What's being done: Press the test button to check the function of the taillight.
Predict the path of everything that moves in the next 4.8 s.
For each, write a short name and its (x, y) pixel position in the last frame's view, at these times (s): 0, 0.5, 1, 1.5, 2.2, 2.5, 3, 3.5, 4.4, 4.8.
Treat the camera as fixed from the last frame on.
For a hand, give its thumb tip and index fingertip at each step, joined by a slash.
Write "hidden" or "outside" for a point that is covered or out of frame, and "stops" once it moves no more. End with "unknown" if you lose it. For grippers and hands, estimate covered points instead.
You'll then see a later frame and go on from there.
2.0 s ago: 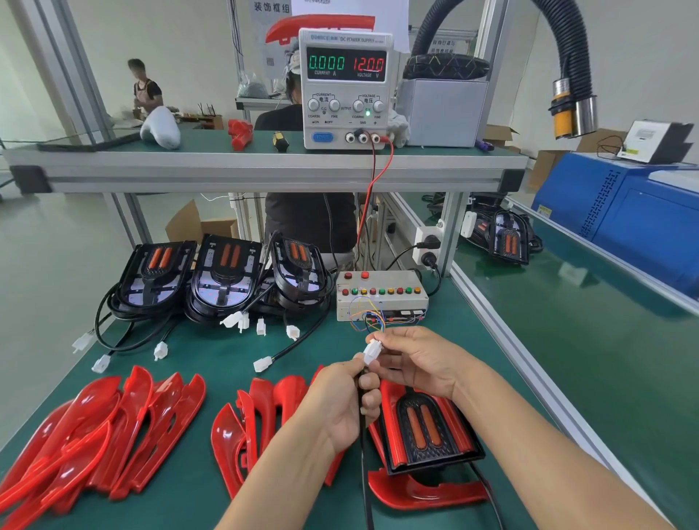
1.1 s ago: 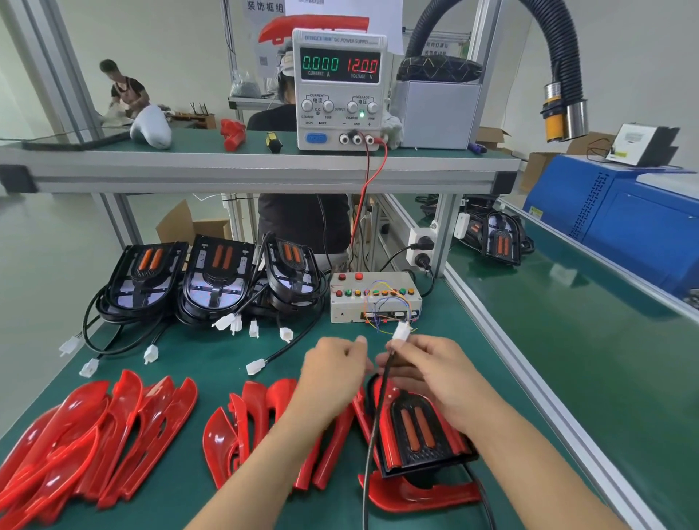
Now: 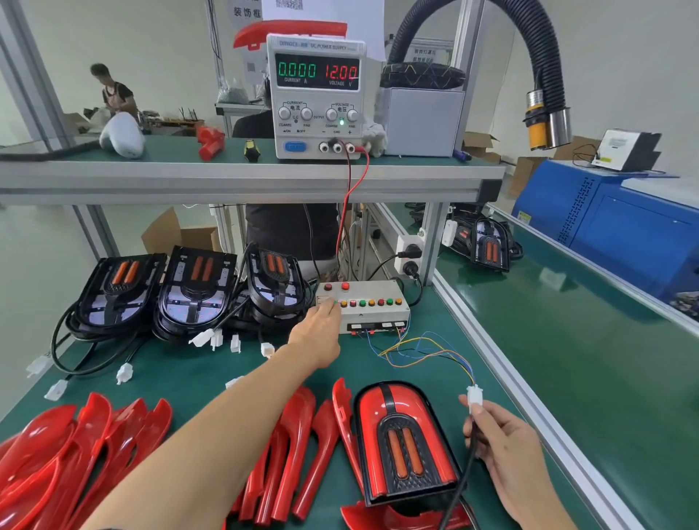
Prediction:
left hand: (326, 337)/(334, 305) (329, 338)/(333, 310) (329, 334)/(330, 304) (328, 332)/(331, 304) (333, 333)/(340, 300) (333, 332)/(339, 298) (336, 328)/(341, 301) (362, 332)/(379, 297) (362, 328)/(386, 294) (361, 328)/(386, 297)

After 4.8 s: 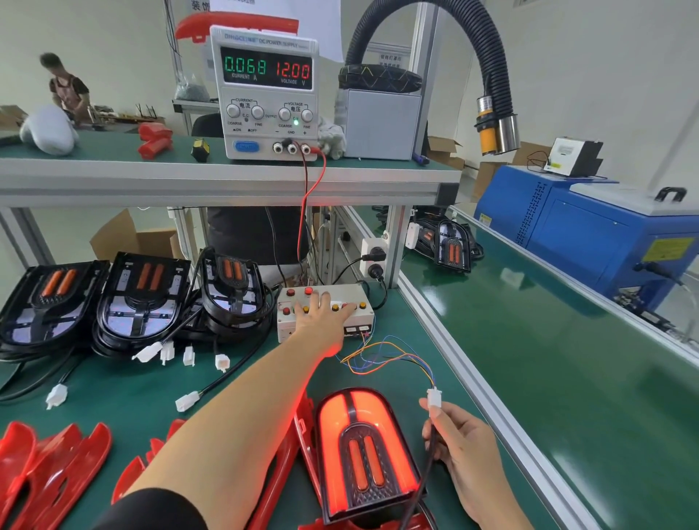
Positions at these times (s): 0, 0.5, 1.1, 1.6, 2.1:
white power plug on black cable: (434, 400) (436, 399) (391, 385) (389, 394) (396, 402)
coloured test wires with white connector: (389, 356) (397, 357) (382, 378) (381, 386) (342, 373)
left hand: (325, 334)/(350, 301) (366, 319)/(366, 315) (390, 376)/(387, 370) (386, 388)/(386, 378) (364, 371)/(362, 364)
right hand: (427, 409)/(415, 404) (431, 409)/(417, 405) (389, 383)/(384, 412) (391, 403)/(394, 418) (401, 404)/(394, 426)

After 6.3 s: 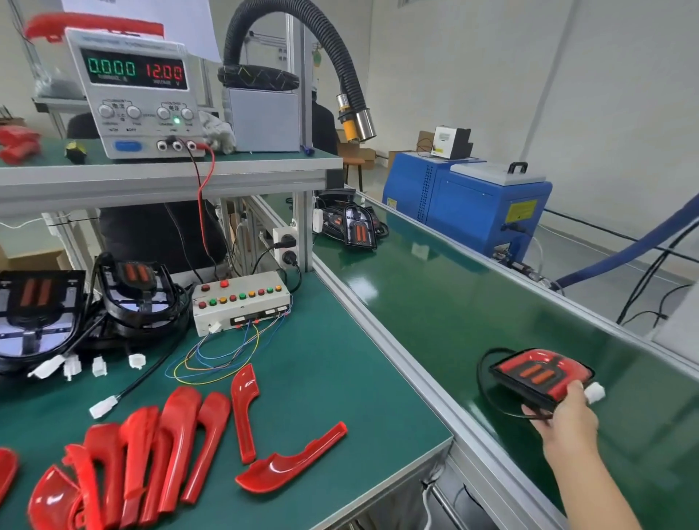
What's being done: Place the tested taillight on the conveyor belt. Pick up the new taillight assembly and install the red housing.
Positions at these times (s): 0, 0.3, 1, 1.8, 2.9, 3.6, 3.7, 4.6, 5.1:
black taillight assembly with exposed LED board: (133, 288) (133, 288) (133, 288) (133, 288) (133, 288) (138, 280) (140, 282) (164, 298) (187, 250)

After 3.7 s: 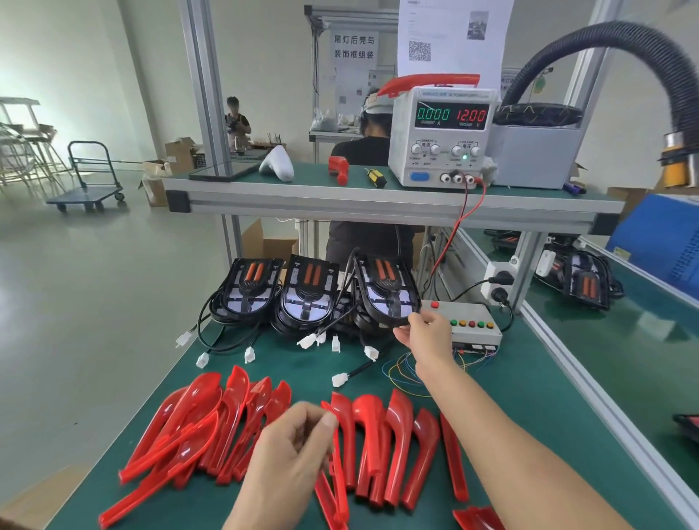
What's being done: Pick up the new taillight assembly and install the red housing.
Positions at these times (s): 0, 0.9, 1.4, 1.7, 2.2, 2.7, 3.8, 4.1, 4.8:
black taillight assembly with exposed LED board: (387, 287) (420, 311) (469, 278) (477, 264) (404, 380) (312, 365) (332, 361) (338, 363) (346, 370)
curved red housing piece: (478, 519) (478, 519) (478, 519) (478, 519) (478, 519) (478, 519) outside (502, 523) (401, 378)
left hand: (331, 421)/(338, 437) (354, 298)/(354, 300) (406, 336)/(406, 298) (462, 385)/(474, 348) (375, 410)/(399, 396) (285, 378)/(319, 367) (307, 365)/(334, 358) (313, 364)/(340, 359) (314, 365)/(347, 366)
right hand: (414, 321)/(406, 319) (465, 358)/(457, 349) (517, 333)/(509, 326) (527, 324)/(522, 320) (449, 441)/(450, 427) (409, 489)/(399, 483) outside/(497, 489) outside (431, 400)/(424, 391)

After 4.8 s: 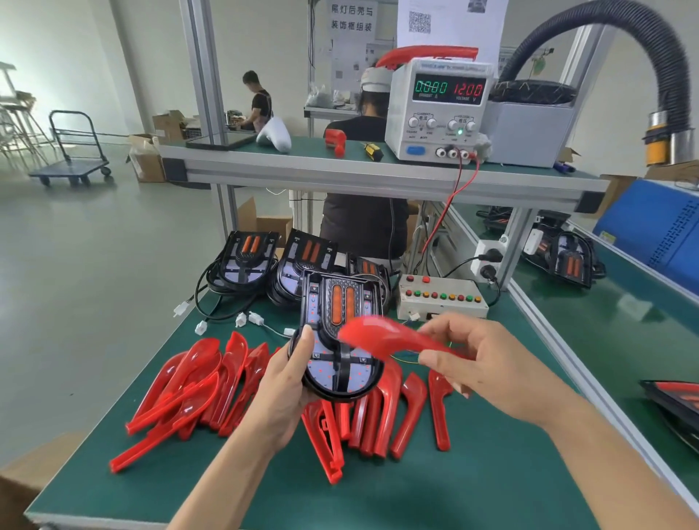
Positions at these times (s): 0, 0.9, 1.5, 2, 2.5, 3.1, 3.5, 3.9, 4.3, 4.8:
black taillight assembly with exposed LED board: (342, 332) (353, 368) (356, 380) (366, 378) (371, 390) (372, 384) (373, 385) (375, 385) (382, 371) (384, 350)
curved red housing piece: (393, 339) (357, 335) (326, 348) (336, 346) (344, 358) (354, 348) (358, 349) (360, 349) (366, 338) (371, 313)
left hand: (312, 325)/(342, 328) (310, 326)/(347, 340) (320, 323)/(352, 346) (342, 316)/(367, 348) (356, 351)/(366, 371) (352, 351)/(367, 372) (355, 352)/(365, 372) (359, 351)/(367, 369) (361, 328)/(363, 347) (342, 307)/(344, 329)
right hand: (420, 355)/(414, 347) (373, 326)/(364, 315) (351, 338)/(342, 329) (366, 339)/(356, 324) (379, 343)/(363, 329) (395, 312)/(382, 340) (395, 318)/(385, 341) (395, 315)/(388, 343) (408, 319)/(398, 335) (421, 307)/(408, 323)

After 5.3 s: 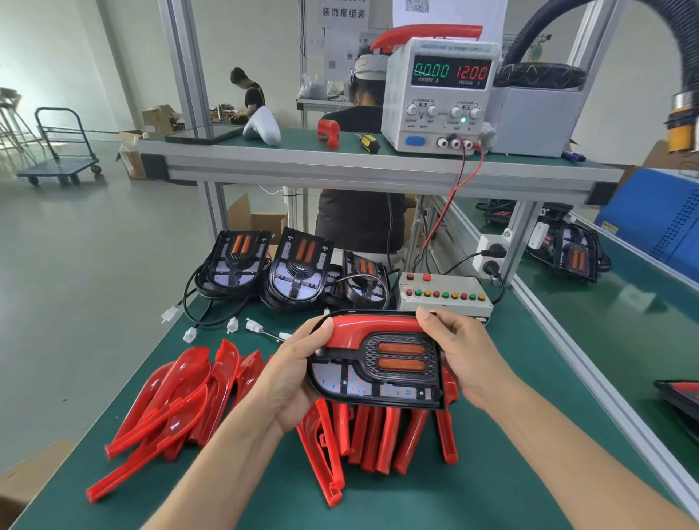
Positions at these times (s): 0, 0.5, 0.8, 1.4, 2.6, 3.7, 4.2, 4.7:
black taillight assembly with exposed LED board: (377, 360) (375, 360) (374, 360) (366, 357) (377, 388) (377, 393) (377, 372) (390, 375)
curved red housing piece: (366, 327) (366, 329) (364, 329) (361, 320) (365, 338) (367, 341) (375, 322) (394, 344)
left hand: (338, 326)/(350, 323) (337, 330)/(346, 313) (336, 329)/(343, 313) (323, 310)/(338, 316) (343, 323)/(360, 319) (351, 324)/(362, 317) (348, 308)/(355, 309) (379, 325)/(370, 312)
right hand: (416, 311)/(402, 328) (414, 313)/(401, 329) (414, 313)/(399, 329) (413, 309)/(398, 335) (378, 340)/(383, 353) (379, 350)/(391, 354) (386, 331)/(395, 345) (390, 308)/(396, 339)

